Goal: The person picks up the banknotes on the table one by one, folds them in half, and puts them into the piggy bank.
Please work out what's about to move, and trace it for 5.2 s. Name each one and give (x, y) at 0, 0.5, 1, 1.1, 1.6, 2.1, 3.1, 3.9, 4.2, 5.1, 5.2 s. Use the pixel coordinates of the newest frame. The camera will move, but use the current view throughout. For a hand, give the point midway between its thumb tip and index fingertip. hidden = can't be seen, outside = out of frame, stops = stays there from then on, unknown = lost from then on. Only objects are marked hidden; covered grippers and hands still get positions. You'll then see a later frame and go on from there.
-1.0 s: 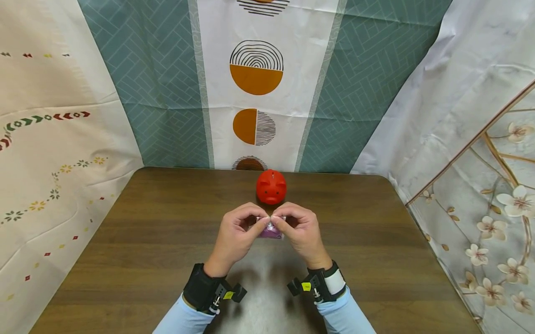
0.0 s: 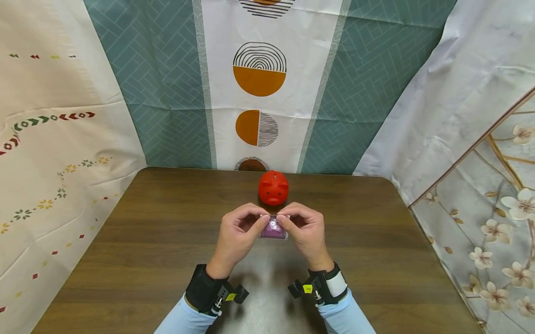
purple folded banknote: (273, 227) (273, 227) (274, 225) (274, 225) (273, 214) (273, 211) (272, 225) stops

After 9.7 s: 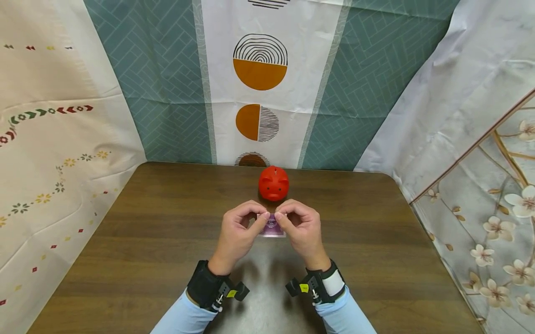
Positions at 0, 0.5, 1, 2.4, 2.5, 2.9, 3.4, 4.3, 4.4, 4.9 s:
purple folded banknote: (273, 225) (272, 228) (269, 215) (271, 223) (271, 221) (271, 221) (271, 221) (269, 213) (272, 206) (272, 202)
left hand: (266, 215) (267, 217) (266, 212) (267, 215) (265, 214) (264, 212) (262, 212) (259, 205) (260, 204) (264, 208)

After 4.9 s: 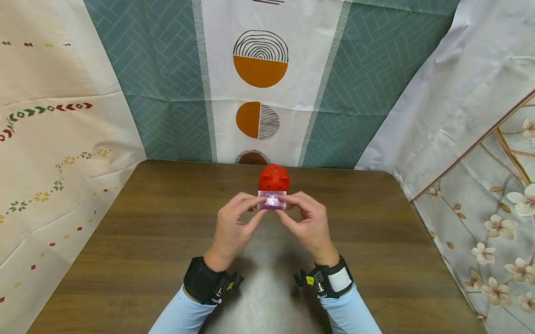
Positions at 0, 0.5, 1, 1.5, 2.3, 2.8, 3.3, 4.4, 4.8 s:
purple folded banknote: (273, 200) (271, 203) (272, 209) (273, 211) (271, 215) (271, 213) (271, 214) (272, 211) (274, 207)

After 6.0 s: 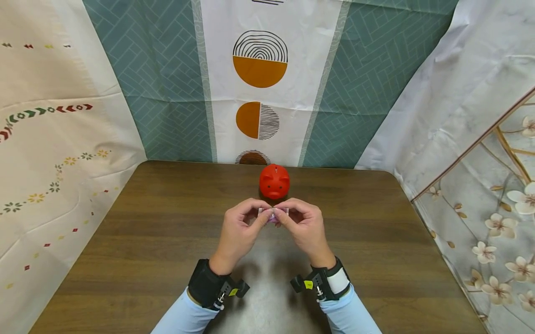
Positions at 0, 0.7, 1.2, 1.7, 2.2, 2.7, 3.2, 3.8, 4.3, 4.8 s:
purple folded banknote: (273, 215) (273, 215) (273, 213) (273, 212) (273, 210) (273, 214) (273, 218) (273, 220) (269, 213) (273, 201)
left hand: (269, 212) (267, 211) (264, 209) (261, 207) (259, 206) (264, 210) (267, 214) (269, 216) (269, 213) (270, 210)
right hand: (272, 212) (275, 210) (278, 208) (280, 206) (282, 205) (277, 209) (275, 212) (272, 215) (275, 209) (275, 203)

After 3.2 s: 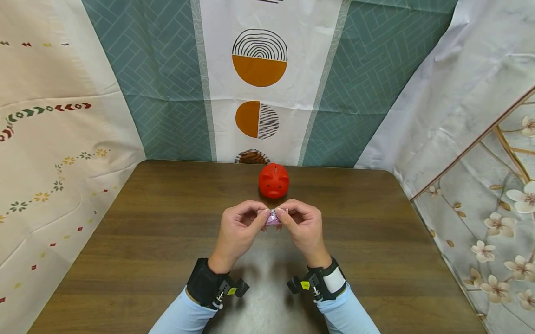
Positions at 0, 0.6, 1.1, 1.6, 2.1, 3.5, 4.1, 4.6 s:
purple folded banknote: (273, 217) (272, 220) (269, 212) (272, 201) (273, 209) stops

